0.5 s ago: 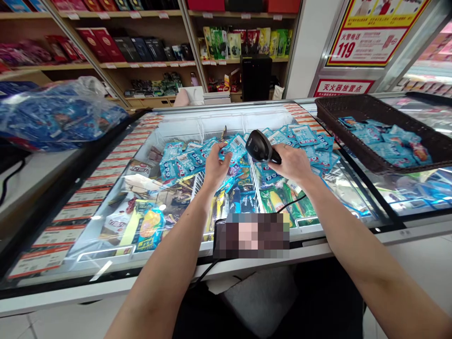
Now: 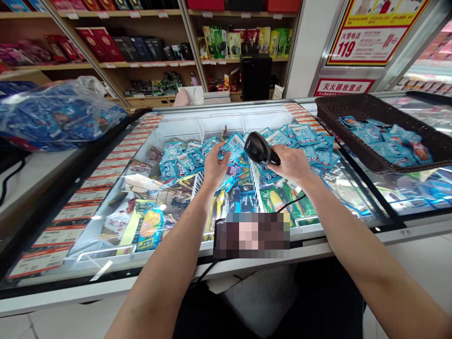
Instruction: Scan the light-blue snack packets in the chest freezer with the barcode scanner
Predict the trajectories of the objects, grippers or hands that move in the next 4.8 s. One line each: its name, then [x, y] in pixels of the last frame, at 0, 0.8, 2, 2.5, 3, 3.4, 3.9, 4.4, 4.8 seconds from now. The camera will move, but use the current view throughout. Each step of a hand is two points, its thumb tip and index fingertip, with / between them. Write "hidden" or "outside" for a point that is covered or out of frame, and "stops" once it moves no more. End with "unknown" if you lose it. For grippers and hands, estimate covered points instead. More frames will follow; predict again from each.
black barcode scanner: [260, 149] [258, 151] [257, 153] [255, 156] [255, 154] [267, 142] stops
light-blue snack packet: [234, 147] [233, 147] [233, 147] [232, 147] [232, 145] [231, 148] [226, 153] stops
left hand: [230, 153]/[226, 144] [229, 153]/[227, 145] [229, 152]/[226, 144] [229, 153]/[227, 144] [228, 152]/[225, 143] [243, 158]/[242, 143] [260, 178]/[263, 170] [260, 175]/[264, 163] [261, 173]/[258, 161]
right hand: [269, 162]/[271, 152] [268, 164]/[269, 154] [268, 165]/[268, 154] [266, 168]/[264, 157] [267, 166]/[266, 155] [275, 155]/[278, 147] stops

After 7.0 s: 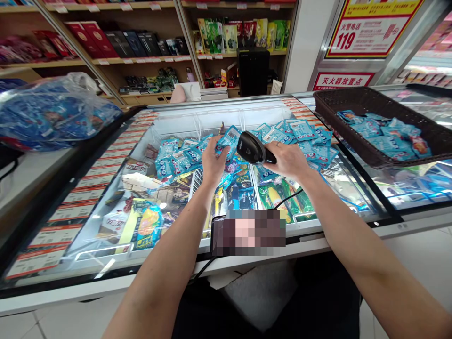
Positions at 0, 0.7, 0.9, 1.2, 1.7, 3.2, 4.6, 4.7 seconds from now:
black barcode scanner: [254, 149] [253, 149] [253, 149] [252, 149] [259, 146] [267, 137] [255, 146] [255, 145]
light-blue snack packet: [230, 141] [230, 141] [230, 141] [230, 141] [226, 143] [218, 147] hidden hidden
light-blue snack packet: hidden hidden hidden hidden hidden [245, 154] [231, 138] [231, 137]
left hand: [228, 148]/[224, 138] [229, 148]/[226, 138] [229, 149]/[226, 138] [229, 149]/[226, 138] [225, 149]/[216, 134] [252, 162]/[249, 156] [227, 148]/[223, 139] [227, 147]/[223, 139]
right hand: [265, 160]/[265, 150] [265, 161]/[265, 151] [265, 161]/[264, 151] [265, 162]/[265, 151] [270, 158]/[271, 150] [273, 150]/[279, 145] [266, 159]/[266, 149] [266, 159]/[267, 148]

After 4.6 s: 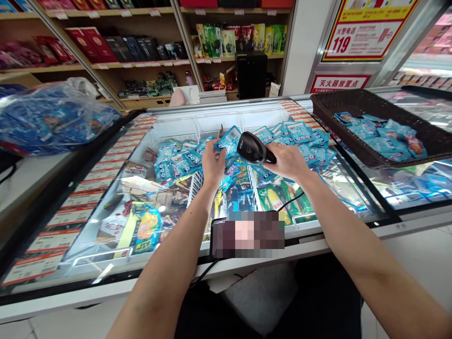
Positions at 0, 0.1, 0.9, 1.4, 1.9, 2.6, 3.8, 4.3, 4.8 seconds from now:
black barcode scanner: [254, 149] [254, 148] [254, 147] [254, 147] [253, 148] [252, 149] [253, 148] [258, 141] [260, 140]
light-blue snack packet: [230, 140] [230, 140] [231, 141] [231, 141] [229, 141] [228, 141] [226, 140] [224, 149] [205, 146]
left hand: [226, 150]/[222, 142] [226, 150]/[222, 142] [226, 151]/[222, 141] [227, 150]/[221, 141] [225, 149]/[220, 141] [225, 149]/[219, 141] [222, 149]/[216, 140] [235, 159]/[236, 155] [214, 157]/[221, 150]
right hand: [265, 161]/[265, 151] [265, 161]/[266, 150] [265, 161]/[266, 151] [265, 161]/[267, 151] [265, 162]/[266, 152] [265, 162]/[264, 151] [265, 162]/[266, 151] [269, 157]/[270, 145] [270, 155]/[273, 145]

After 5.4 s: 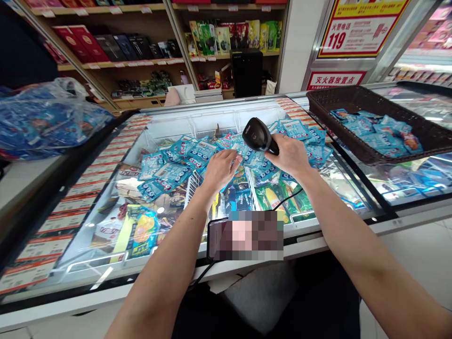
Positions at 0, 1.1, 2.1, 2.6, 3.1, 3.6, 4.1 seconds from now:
black barcode scanner: [258, 137] [252, 145] [248, 151] [248, 150] [251, 146] [255, 140] [260, 136]
light-blue snack packet: [238, 155] [225, 144] [223, 144] [223, 144] [215, 143] [211, 147] [203, 146]
left hand: [241, 161]/[242, 158] [224, 151]/[219, 142] [218, 149]/[218, 139] [219, 149]/[218, 139] [212, 148]/[208, 137] [227, 156]/[230, 156] [221, 155]/[222, 149]
right hand: [267, 151]/[271, 141] [263, 159]/[263, 147] [261, 163]/[259, 151] [261, 163]/[260, 151] [262, 160]/[262, 148] [265, 155]/[266, 144] [267, 150]/[272, 141]

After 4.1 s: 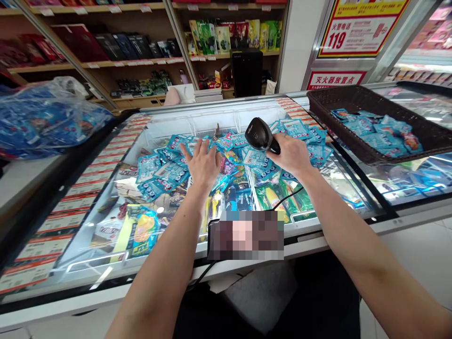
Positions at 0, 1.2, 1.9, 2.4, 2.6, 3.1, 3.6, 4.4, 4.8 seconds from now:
black barcode scanner: [261, 136] [260, 137] [259, 138] [257, 139] [257, 140] [254, 142] [249, 148] [248, 152] [251, 148]
light-blue snack packet: hidden [232, 155] [229, 154] [228, 153] [228, 152] [226, 149] [221, 145] [220, 145] [214, 146]
left hand: [222, 154]/[222, 148] [232, 158]/[234, 152] [237, 160]/[223, 154] [231, 161]/[221, 148] [231, 162]/[221, 147] [221, 156]/[220, 145] [212, 151]/[213, 136] [210, 149]/[208, 137] [204, 149]/[202, 137]
right hand: [268, 150]/[273, 141] [268, 151]/[272, 139] [268, 151]/[271, 142] [266, 153]/[270, 143] [266, 153]/[269, 143] [265, 155]/[265, 144] [261, 160]/[260, 149] [260, 164]/[259, 152] [262, 160]/[262, 147]

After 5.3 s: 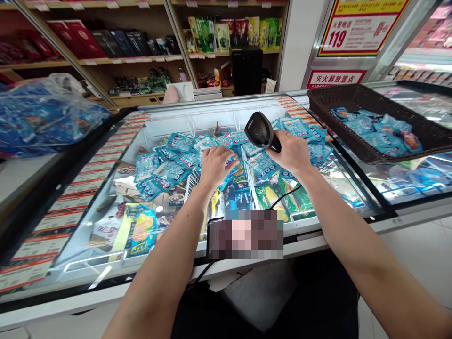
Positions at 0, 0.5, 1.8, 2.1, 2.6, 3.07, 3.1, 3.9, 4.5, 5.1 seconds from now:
black barcode scanner: [261, 132] [262, 131] [257, 135] [253, 142] [249, 148] [250, 149] [250, 149] [250, 149] [253, 144] [260, 136]
light-blue snack packet: [208, 148] [198, 151] [198, 151] [198, 151] [198, 151] [198, 151] [198, 151] [198, 151] [198, 151] hidden
light-blue snack packet: hidden [251, 151] [234, 152] [227, 147] [225, 145] [225, 145] [226, 145] [225, 145] [214, 143] [201, 143]
left hand: [237, 161]/[237, 157] [252, 172]/[259, 164] [236, 160]/[227, 145] [224, 155]/[219, 143] [222, 154]/[216, 144] [223, 154]/[217, 143] [223, 155]/[217, 143] [223, 155]/[218, 144] [215, 152]/[207, 139] [220, 155]/[221, 154]
right hand: [269, 147]/[273, 137] [269, 147]/[273, 136] [266, 151]/[270, 139] [264, 156]/[264, 144] [263, 161]/[260, 149] [262, 162]/[260, 150] [262, 162]/[260, 150] [262, 162]/[261, 150] [263, 158]/[263, 146] [269, 150]/[273, 141]

